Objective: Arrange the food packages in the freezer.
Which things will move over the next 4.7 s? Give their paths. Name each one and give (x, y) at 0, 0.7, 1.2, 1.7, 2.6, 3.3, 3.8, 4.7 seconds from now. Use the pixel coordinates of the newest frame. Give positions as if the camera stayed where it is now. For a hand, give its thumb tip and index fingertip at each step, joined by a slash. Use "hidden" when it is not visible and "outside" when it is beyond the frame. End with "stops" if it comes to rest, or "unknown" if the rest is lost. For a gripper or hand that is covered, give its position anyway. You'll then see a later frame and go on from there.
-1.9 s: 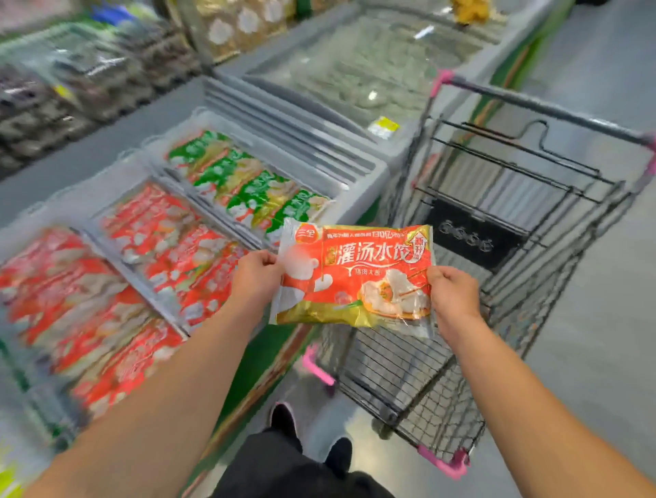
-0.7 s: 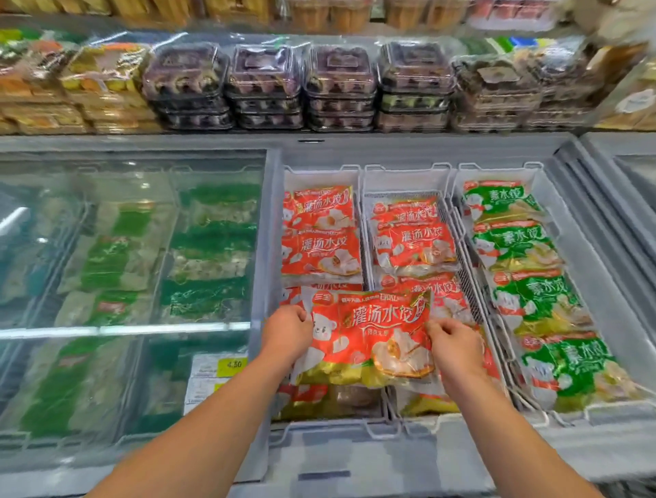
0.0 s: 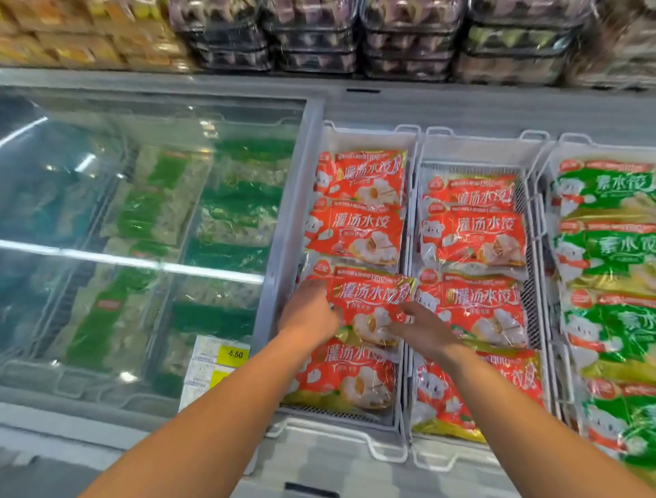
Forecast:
red dumpling bag with gold edge: (359, 303) (352, 304) (345, 296) (346, 298) (346, 299) (353, 301) stops
left hand: (339, 303)/(337, 293) (364, 315)/(354, 276) (356, 309)/(345, 269) (343, 382)/(332, 338) (349, 329)/(332, 292) (359, 255)/(346, 224) (362, 235)/(338, 207) (367, 204)/(345, 162)
right hand: (386, 323)/(394, 304) (375, 329)/(379, 285) (361, 320)/(365, 274) (369, 384)/(355, 343) (367, 333)/(364, 300) (379, 261)/(383, 232) (368, 245)/(370, 203) (373, 207)/(379, 165)

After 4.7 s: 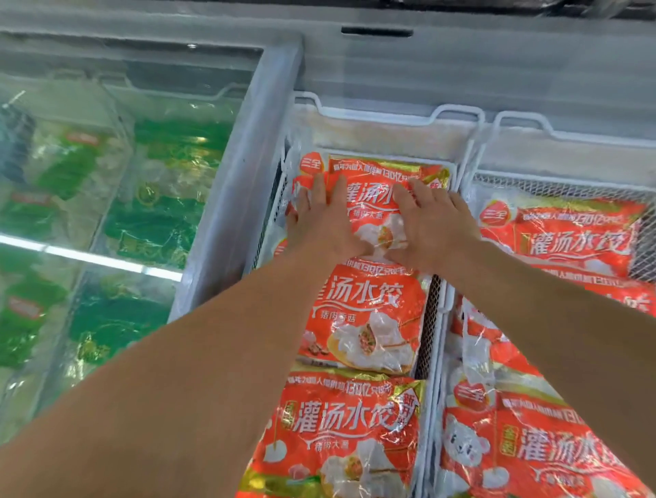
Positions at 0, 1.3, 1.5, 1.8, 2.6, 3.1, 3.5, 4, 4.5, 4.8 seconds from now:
red dumpling bag with clear edge: (569, 323) (550, 324) (548, 337) (553, 344) (550, 352) (553, 358) (554, 384) (548, 362) (556, 366) (566, 369)
left hand: (374, 242)/(340, 165) (542, 380)/(548, 285) (553, 393)/(551, 302) (573, 359)/(552, 282) (567, 300)/(548, 234) (561, 342)/(542, 273) (553, 361)/(528, 294) (560, 401)/(553, 320) (574, 388)/(565, 311) (544, 266)/(533, 211)
right hand: (384, 248)/(399, 174) (553, 384)/(597, 301) (559, 396)/(596, 316) (612, 340)/(605, 303) (575, 306)/(586, 253) (576, 345)/(583, 285) (578, 367)/(568, 304) (574, 388)/(584, 326) (606, 385)/(598, 316) (577, 274)/(590, 222)

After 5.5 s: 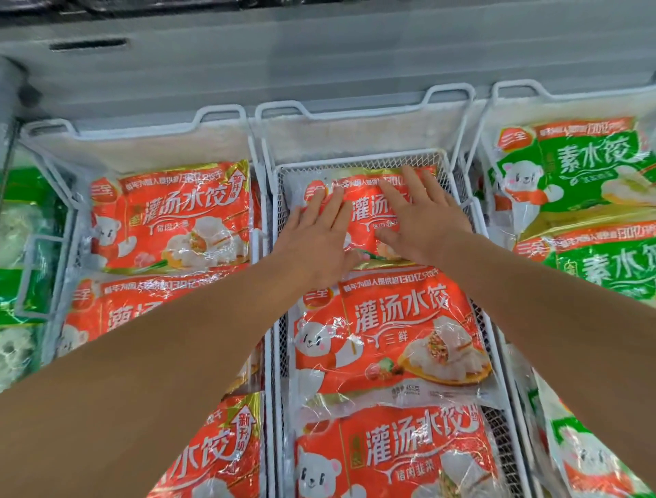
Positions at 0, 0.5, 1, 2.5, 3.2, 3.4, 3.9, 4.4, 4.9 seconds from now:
left hand: (365, 248)/(348, 194) (364, 238)/(344, 179) (368, 222)/(341, 177) outside/(370, 433) outside outside outside outside outside
right hand: (374, 227)/(385, 171) (372, 248)/(396, 181) (370, 214)/(394, 171) outside/(418, 419) outside outside outside outside outside

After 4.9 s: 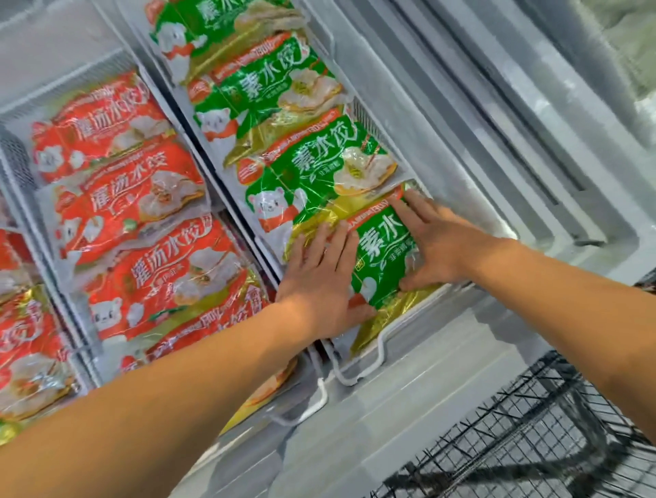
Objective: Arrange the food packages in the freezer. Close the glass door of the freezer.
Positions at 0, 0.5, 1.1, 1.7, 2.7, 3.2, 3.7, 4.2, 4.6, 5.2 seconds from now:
left hand: (378, 299)/(354, 227) (303, 200)/(282, 142) (306, 188)/(290, 134) (264, 125)/(237, 76) (210, 44)/(179, 1) (228, 59)/(187, 0) (216, 44)/outside (137, 100)/(113, 56) outside unknown
right hand: (397, 287)/(393, 193) (321, 197)/(318, 118) (324, 194)/(324, 122) (277, 128)/(288, 56) (235, 19)/outside (239, 43)/outside (244, 35)/outside (221, 87)/(245, 11) outside/(27, 240) unknown

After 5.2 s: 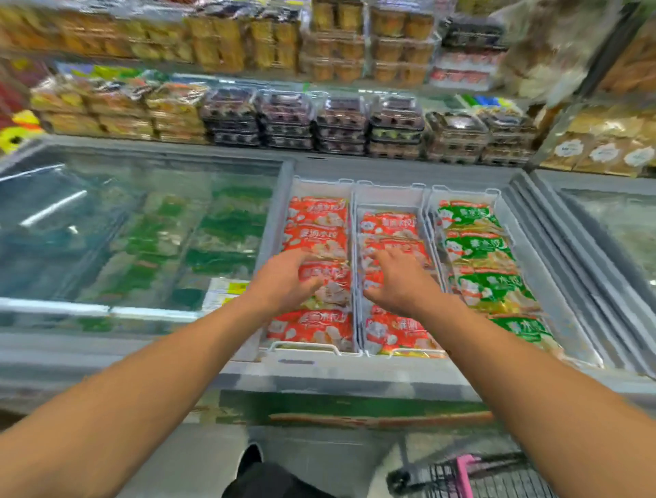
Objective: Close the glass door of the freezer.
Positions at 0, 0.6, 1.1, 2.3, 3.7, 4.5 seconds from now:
sliding glass freezer door: (133, 238) (133, 238) (129, 245) (235, 248) (358, 244) (414, 248)
left hand: (317, 279)/(307, 255) (208, 316)/(210, 285) (212, 330)/(215, 289) (363, 342)/(361, 299) (490, 348)/(503, 313) (561, 353)/(571, 318)
right hand: (358, 287)/(369, 255) (244, 319)/(252, 293) (245, 329)/(246, 300) (396, 341)/(395, 309) (512, 340)/(542, 321) (583, 344)/(613, 324)

